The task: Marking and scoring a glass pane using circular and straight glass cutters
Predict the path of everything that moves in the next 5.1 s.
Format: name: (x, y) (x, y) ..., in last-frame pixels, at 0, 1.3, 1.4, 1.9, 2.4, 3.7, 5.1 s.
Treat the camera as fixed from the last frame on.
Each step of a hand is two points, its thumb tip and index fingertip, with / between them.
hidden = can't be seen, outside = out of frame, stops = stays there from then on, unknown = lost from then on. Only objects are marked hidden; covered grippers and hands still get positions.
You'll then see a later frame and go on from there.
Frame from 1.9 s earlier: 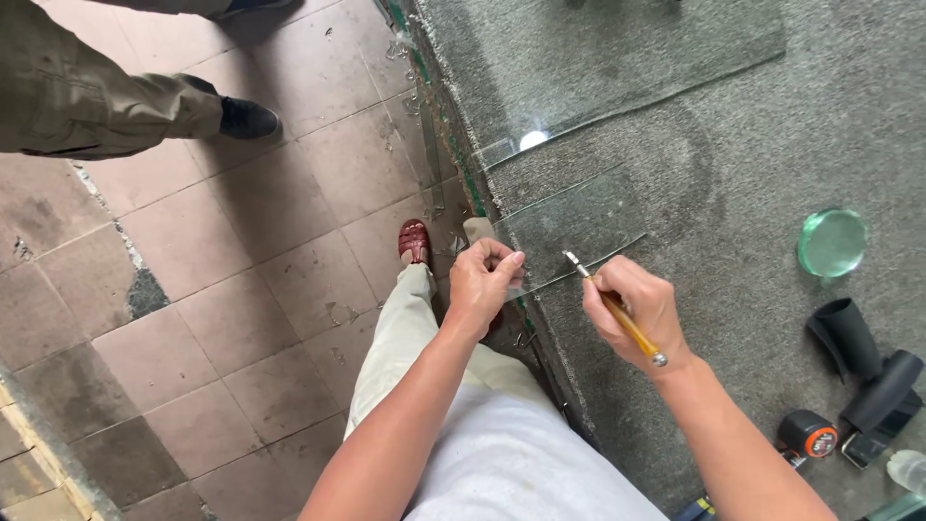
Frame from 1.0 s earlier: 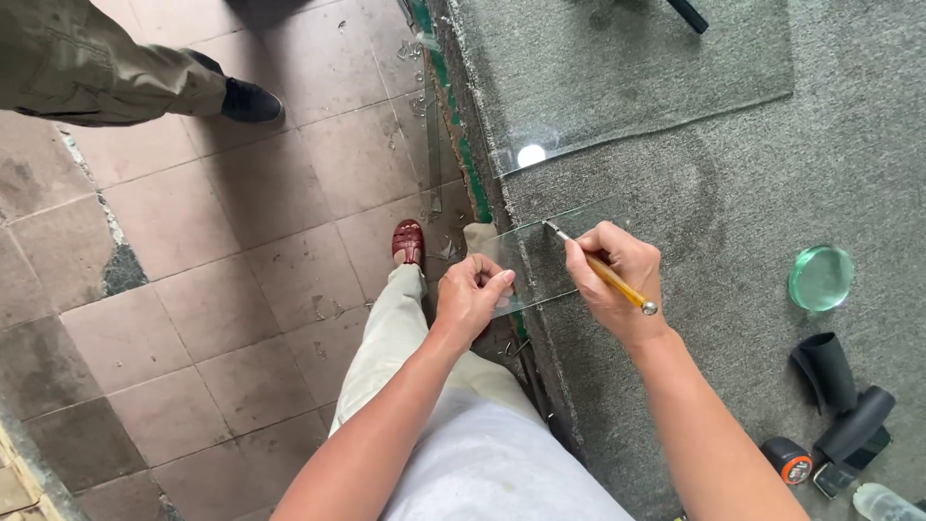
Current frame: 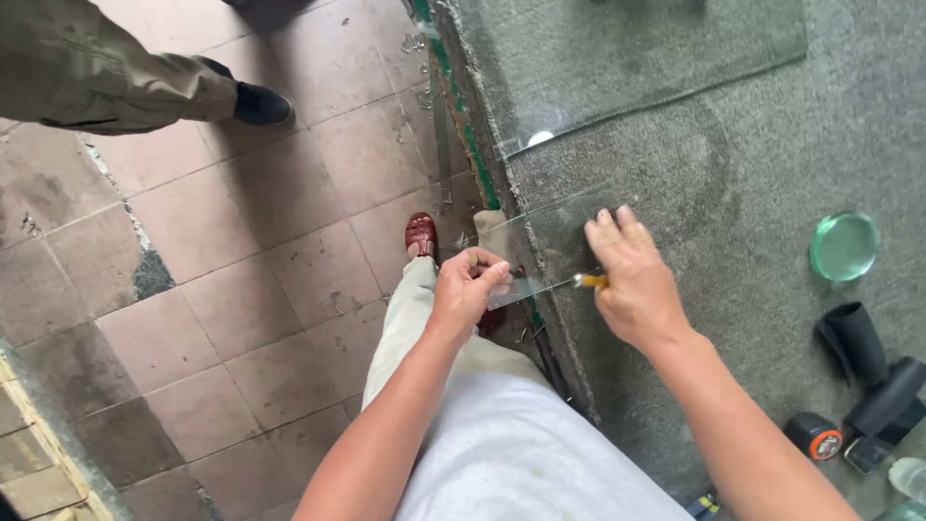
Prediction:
yellow-handled glass cutter: (589, 281) (776, 440) (742, 470) (658, 454) (654, 427) (576, 507) outside
small clear glass piece: (518, 260) (666, 325) (673, 331) (673, 333) (673, 333) (613, 441) outside
small clear glass piece: (593, 226) (693, 216) stops
left hand: (507, 265)/(506, 267) (657, 339)/(653, 324) (668, 351)/(657, 332) (570, 284)/(571, 269) (606, 317)/(616, 310) (609, 429)/(606, 428) outside
right hand: (611, 280)/(590, 227) (830, 418)/(784, 412) (791, 464)/(740, 451) (675, 420)/(673, 425) (672, 398)/(667, 407) outside/(563, 513) outside

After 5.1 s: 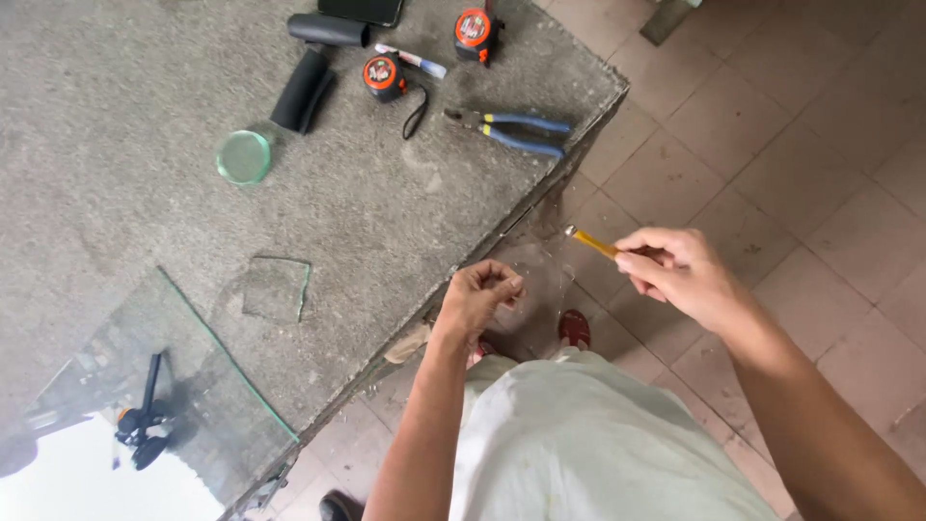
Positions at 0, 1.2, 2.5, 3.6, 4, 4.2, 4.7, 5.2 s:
yellow-handled glass cutter: (605, 249) (612, 244) (517, 256) (387, 194) stops
small clear glass piece: (532, 282) (526, 264) (464, 283) (403, 291) (406, 292) (405, 291) (404, 290) (412, 291)
blue-handled pliers: (505, 127) (505, 127) (505, 127) (504, 342) (473, 342) (472, 343) (480, 340) (526, 207)
left hand: (525, 281)/(521, 278) (520, 271)/(513, 274) (443, 293)/(440, 287) (402, 294)/(370, 282) (402, 292)/(368, 284) (401, 292)/(368, 284) (401, 291)/(367, 283) (415, 299)/(379, 288)
right hand: (623, 262)/(612, 258) (619, 255)/(618, 249) (528, 271)/(516, 256) (513, 367)/(513, 370) (494, 366)/(488, 364) (490, 366)/(486, 365) (494, 359)/(494, 361) (550, 239)/(545, 211)

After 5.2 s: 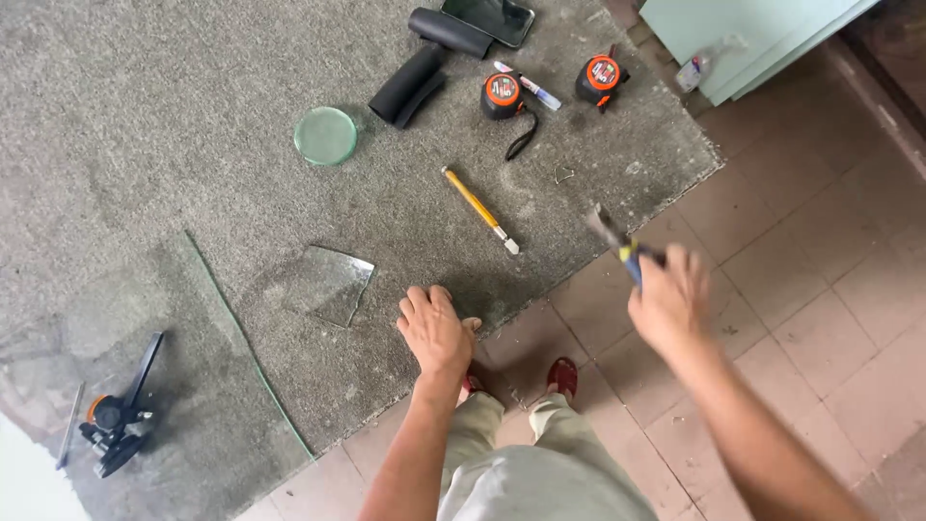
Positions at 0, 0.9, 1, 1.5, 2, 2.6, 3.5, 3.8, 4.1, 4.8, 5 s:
yellow-handled glass cutter: (479, 208) (479, 208) (479, 208) (479, 208) (479, 208) (479, 208) (469, 195) (482, 218) (487, 204) (454, 268) (450, 265)
small clear glass piece: (479, 311) (337, 170) (315, 147) (324, 132) stops
small clear glass piece: (333, 285) (333, 285) (333, 285) (333, 285) (333, 285) (333, 285) (340, 257) (368, 283) (381, 291) (374, 298) (374, 298)
blue-handled pliers: (627, 250) (633, 213) (626, 199) (659, 250) (662, 267) (593, 187) (562, 183) stops
left hand: (480, 320)/(444, 301) (315, 162)/(304, 154) (302, 141)/(288, 128) (365, 152)/(298, 89) (353, 150)/(319, 108) (288, 313)/(281, 307) (348, 275)/(343, 282) (379, 305)/(373, 312) (381, 314)/(364, 325) (374, 345)/(350, 352) (377, 347)/(349, 352)
right hand: (641, 286)/(640, 258) (657, 228)/(653, 220) (652, 206)/(652, 202) (690, 254)/(683, 258) (689, 271)/(688, 277) (601, 215)/(611, 200) (490, 213)/(480, 194) (497, 236)/(495, 239) (469, 234)/(471, 243) (425, 283)/(424, 277) (418, 277)/(415, 278)

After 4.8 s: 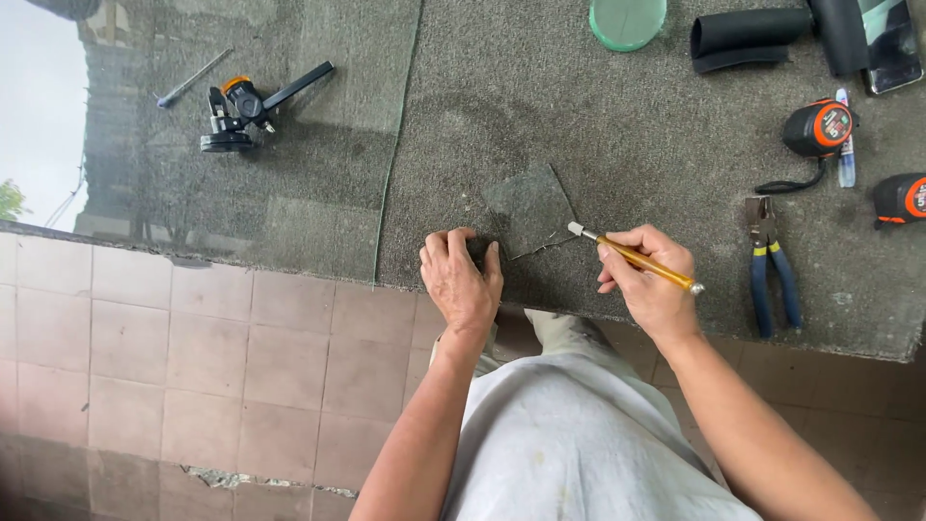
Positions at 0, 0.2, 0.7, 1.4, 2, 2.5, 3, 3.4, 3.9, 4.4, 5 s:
yellow-handled glass cutter: (637, 258) (637, 252) (632, 253) (607, 268) (659, 280) (654, 378) (678, 478) outside outside outside (718, 489)
small clear glass piece: (530, 211) (530, 211) (530, 211) (530, 211) (549, 203) (622, 276) (626, 368) (660, 423) (665, 428) (654, 415) (649, 392)
left hand: (491, 248)/(470, 238) (491, 252)/(469, 237) (492, 251)/(472, 237) (495, 249)/(476, 237) (543, 210)/(509, 211) (598, 280)/(595, 280) (616, 370)/(606, 367) (651, 423)/(641, 418) (656, 426)/(647, 422) (644, 413)/(638, 409) (635, 405)/(632, 382)
right hand: (602, 248)/(604, 241) (604, 239)/(598, 235) (605, 234)/(599, 239) (581, 240)/(591, 254) (616, 276)/(616, 265) (660, 403)/(646, 407) (668, 487)/(647, 479) outside outside outside (703, 495)/(689, 485)

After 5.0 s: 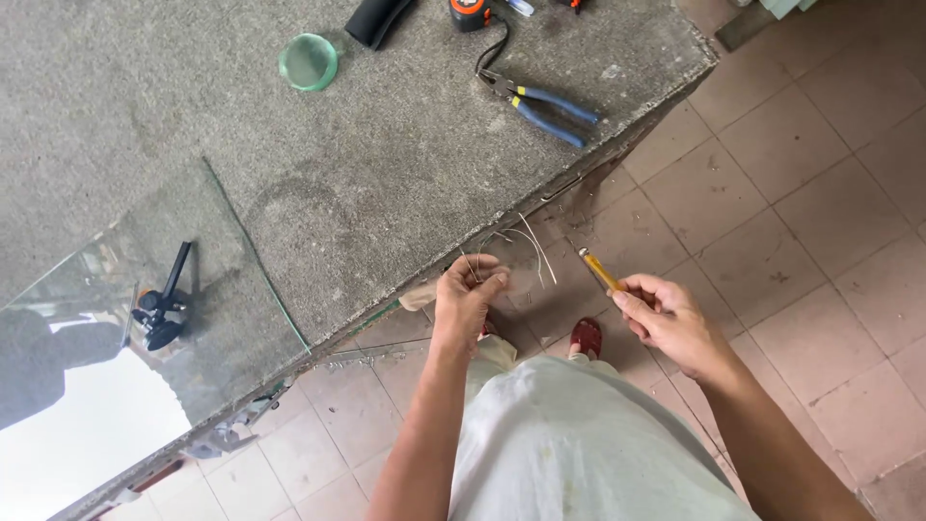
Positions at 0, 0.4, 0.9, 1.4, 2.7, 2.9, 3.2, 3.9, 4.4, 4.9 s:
yellow-handled glass cutter: (608, 279) (571, 256) (470, 239) (425, 240) (529, 249) (523, 266) (556, 278) (676, 282) (590, 242) (515, 207)
small clear glass piece: (508, 258) (404, 240) (398, 213) (399, 211) (400, 225) (430, 220) (501, 245) (576, 222) hidden hidden
left hand: (507, 274)/(496, 262) (395, 228)/(389, 224) (370, 207)/(348, 194) (384, 216)/(357, 202) (392, 226)/(385, 222) (418, 228)/(414, 230) (494, 235)/(485, 238) (576, 224)/(563, 215) (874, 101)/(888, 50) (516, 279)/(526, 224)
right hand: (618, 294)/(611, 297) (551, 252)/(553, 269) (444, 230)/(447, 227) (401, 236)/(405, 237) (504, 259)/(503, 267) (536, 282)/(528, 279) (575, 290)/(562, 297) (684, 301)/(675, 299) outside (570, 234)/(568, 240)

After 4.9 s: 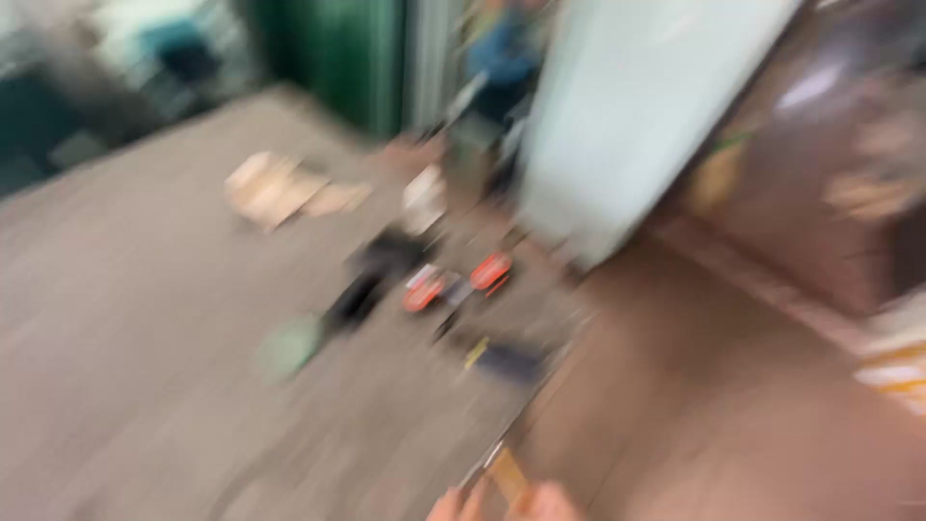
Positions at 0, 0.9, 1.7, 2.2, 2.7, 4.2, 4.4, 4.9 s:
yellow-handled glass cutter: (506, 473) (477, 319) hidden hidden hidden hidden hidden (421, 355)
left hand: outside/(549, 497) (307, 371)/(255, 350) (356, 347)/(282, 304) outside outside outside outside outside
right hand: (566, 490)/(566, 497) (507, 345)/(503, 336) (480, 395)/(472, 390) (449, 446)/(446, 446) outside outside outside outside

